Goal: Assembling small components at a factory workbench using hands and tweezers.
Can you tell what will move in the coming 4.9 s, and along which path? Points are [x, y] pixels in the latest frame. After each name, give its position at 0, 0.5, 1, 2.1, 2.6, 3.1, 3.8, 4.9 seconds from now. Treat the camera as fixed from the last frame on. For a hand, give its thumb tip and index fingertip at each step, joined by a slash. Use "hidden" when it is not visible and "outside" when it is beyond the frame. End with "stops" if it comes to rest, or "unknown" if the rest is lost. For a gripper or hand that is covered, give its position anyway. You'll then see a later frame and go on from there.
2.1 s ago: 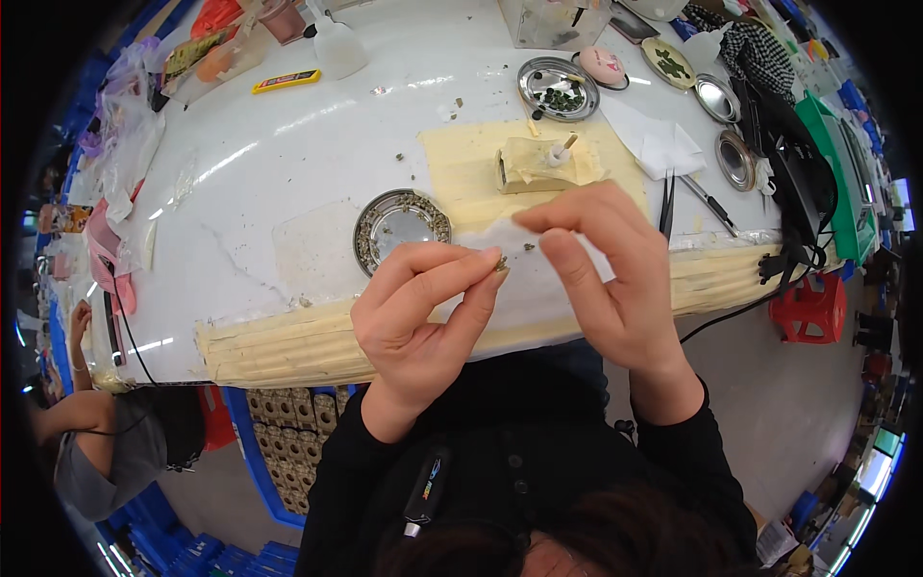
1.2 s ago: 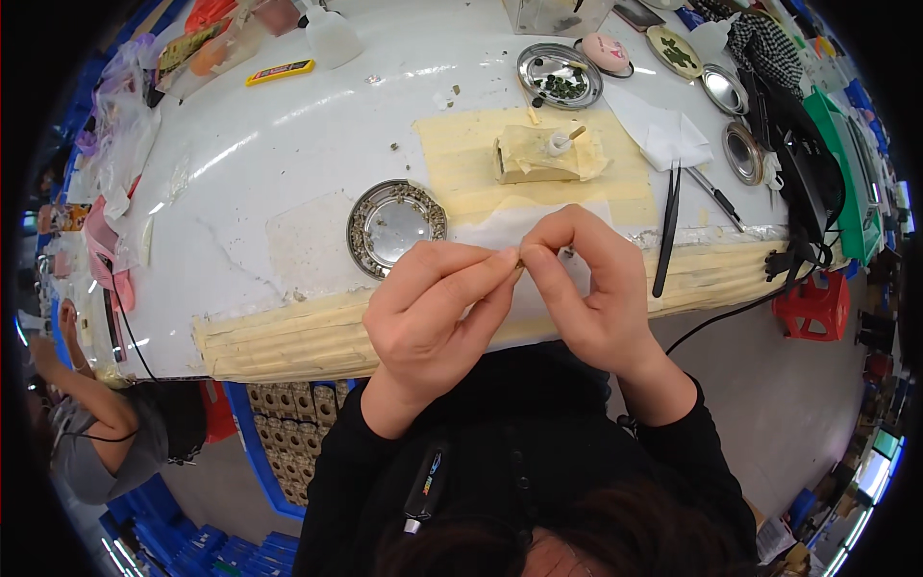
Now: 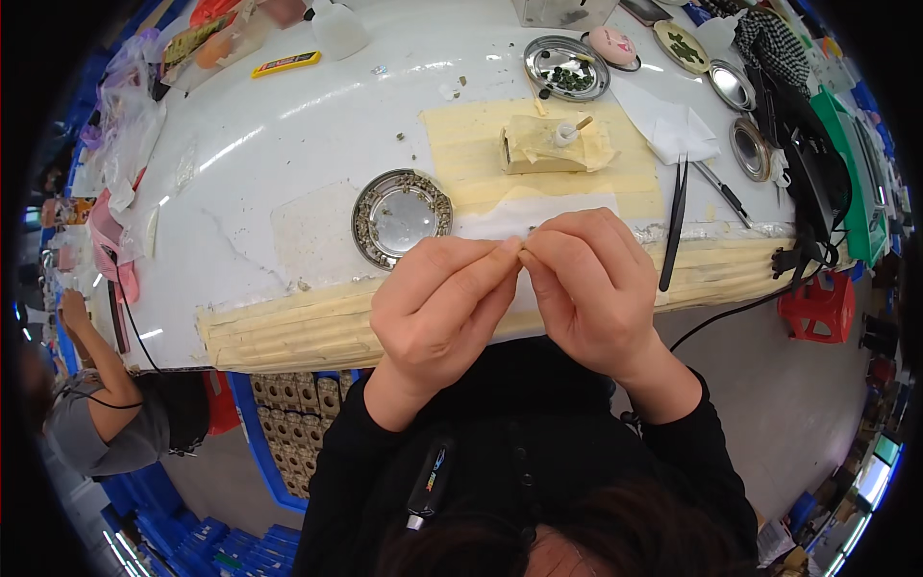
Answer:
small metal component: [521, 252] [515, 254] [515, 252] [518, 262] [523, 278] [519, 270] stops
left hand: [499, 260]/[511, 241] [492, 265]/[505, 251] [495, 267]/[503, 254] [499, 274]/[509, 259] [504, 283]/[512, 268] [504, 278]/[508, 264] [501, 276]/[508, 255] [489, 272]/[505, 261]
right hand: [532, 242]/[540, 244] [524, 257]/[536, 254] [520, 252]/[531, 254] [525, 264]/[536, 255] [525, 273]/[535, 267] [528, 274]/[525, 261] [521, 273]/[531, 261] [525, 273]/[535, 273]

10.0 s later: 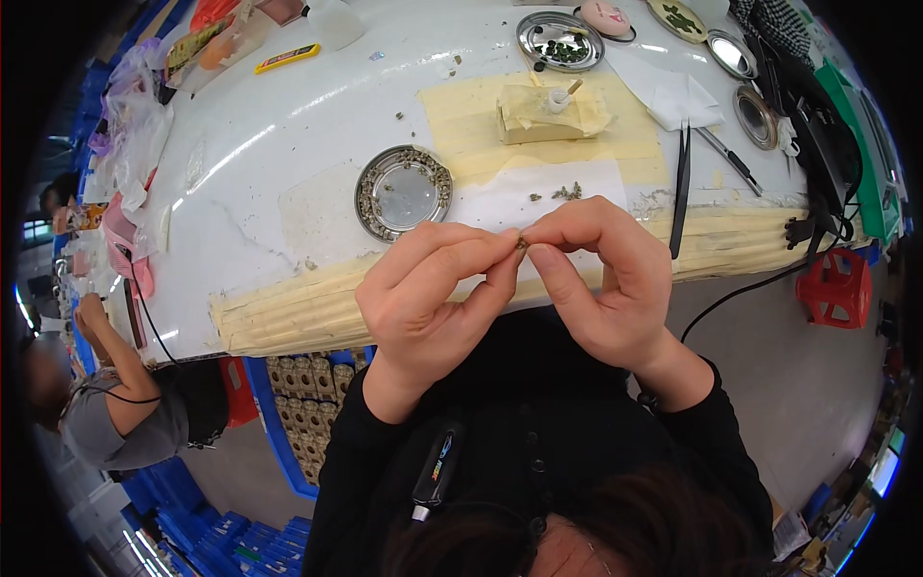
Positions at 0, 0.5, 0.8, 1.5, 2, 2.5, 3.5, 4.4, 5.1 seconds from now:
small metal component: [522, 242] [518, 240] [520, 241] [524, 241] [521, 239] [522, 233] [535, 197] stops
small metal component: hidden hidden hidden hidden hidden [574, 217] [563, 237] [569, 246] [566, 249]
left hand: [499, 249]/[503, 231] [498, 256]/[500, 242] [498, 254]/[504, 234] [505, 251]/[505, 235] [501, 249]/[502, 237] [502, 244]/[505, 229] [546, 260]/[543, 230] [550, 269]/[548, 241] [554, 272]/[556, 241]
right hand: [534, 249]/[541, 236] [539, 246]/[533, 229] [546, 249]/[532, 227] [549, 252]/[536, 232] [543, 254]/[530, 228] [604, 236]/[609, 224] [571, 238]/[576, 232] [576, 254]/[571, 245] [567, 257]/[578, 243]

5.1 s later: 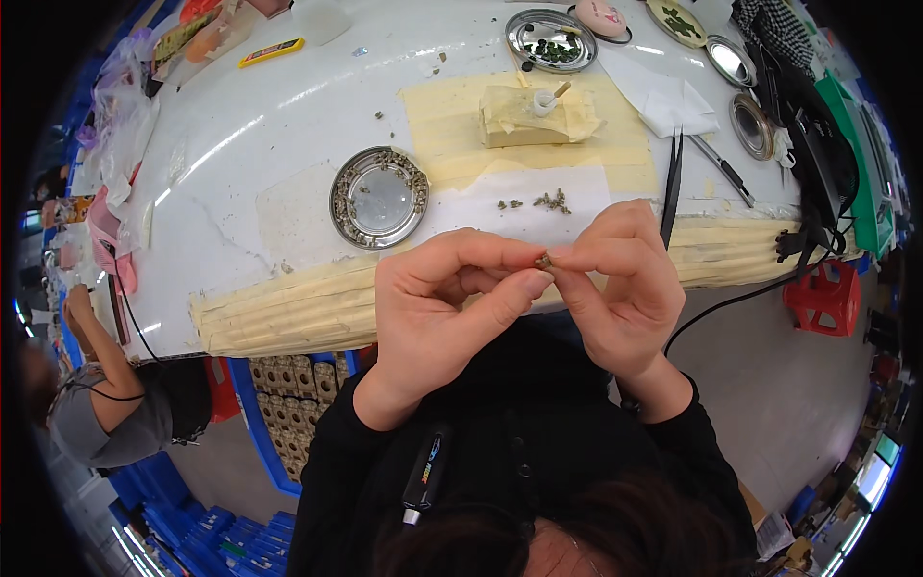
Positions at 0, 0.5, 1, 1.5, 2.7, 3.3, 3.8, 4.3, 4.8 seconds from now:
small metal component: [515, 203] [515, 203] [515, 203] [515, 203] [515, 203] [515, 203] [505, 243] [500, 252] [502, 257]
small metal component: [545, 261] [530, 253] [512, 237] [518, 229] stops
left hand: [531, 285]/[534, 253] [515, 272]/[513, 248] [497, 252]/[500, 232] [485, 238]/[487, 210] [518, 272]/[540, 263] [442, 239]/[458, 226] [488, 257]/[496, 230] [488, 269]/[489, 242] [489, 270]/[492, 247]
right hand: [546, 268]/[558, 256] [571, 249]/[579, 231] [584, 218]/[585, 204] [552, 211]/[545, 193] [543, 280]/[553, 252] [543, 214]/[537, 197] [531, 240]/[515, 215] [520, 251]/[509, 227] [516, 263]/[523, 249]

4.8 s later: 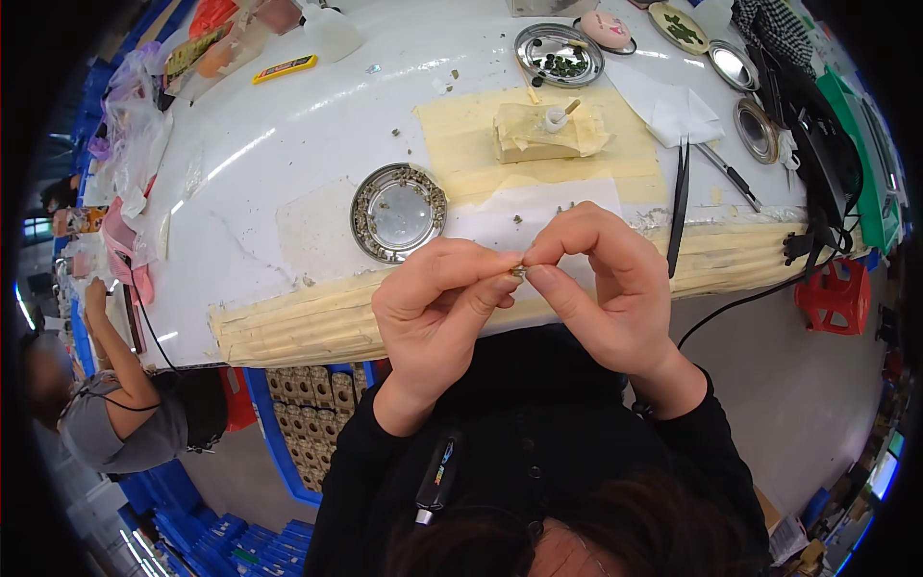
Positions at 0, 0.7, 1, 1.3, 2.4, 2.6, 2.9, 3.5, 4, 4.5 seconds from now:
small metal component: hidden hidden hidden hidden [483, 271] [491, 270] [500, 268] [509, 268] [517, 277] [517, 276]
left hand: [507, 282]/[510, 261] [520, 284]/[522, 255] [528, 276]/[526, 253] [550, 241]/[553, 220] [467, 281]/[452, 253] [476, 280]/[459, 256] [490, 285]/[491, 255] [489, 277]/[488, 251] [498, 286]/[497, 264] [504, 286]/[500, 262]
right hand: [533, 275]/[540, 262] [541, 276]/[545, 266] [557, 262]/[560, 245] [615, 232]/[618, 214] [502, 278]/[491, 259] [506, 273]/[502, 259] [511, 263]/[514, 251] [527, 270]/[508, 258] [529, 273]/[520, 273] [531, 274]/[521, 274]

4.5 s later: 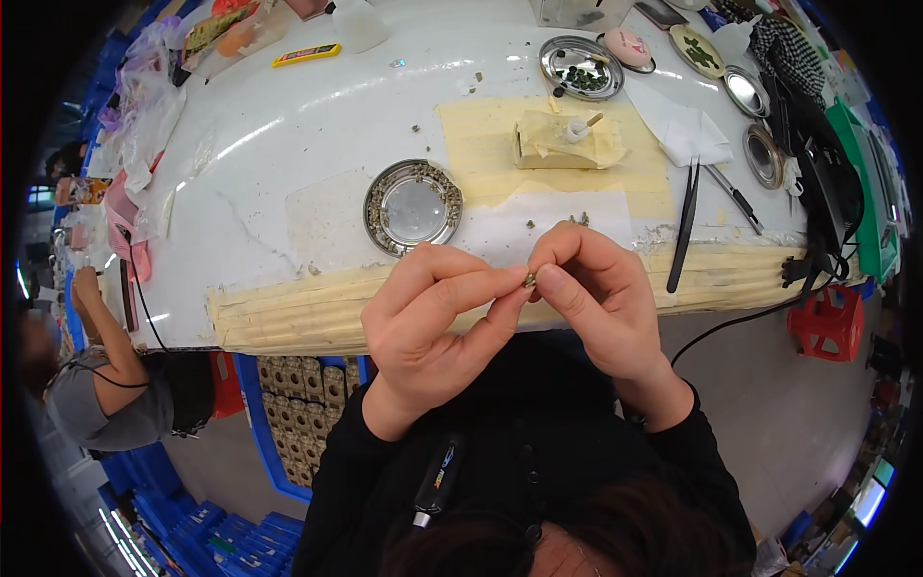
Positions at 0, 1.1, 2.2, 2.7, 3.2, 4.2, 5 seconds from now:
small metal component: [529, 280] [531, 228] [520, 230] [505, 217] [525, 236] hidden [538, 283]
left hand: [514, 288]/[515, 265] [512, 239]/[514, 222] [504, 236]/[502, 224] [497, 229]/[488, 212] [508, 258]/[506, 233] [511, 264]/[509, 239] [519, 302]/[527, 286]
right hand: [543, 279]/[533, 278] [614, 137]/[623, 122] [614, 121]/[626, 118] [535, 242]/[526, 215] [530, 243]/[534, 222] [537, 252]/[517, 220] [541, 279]/[543, 266]

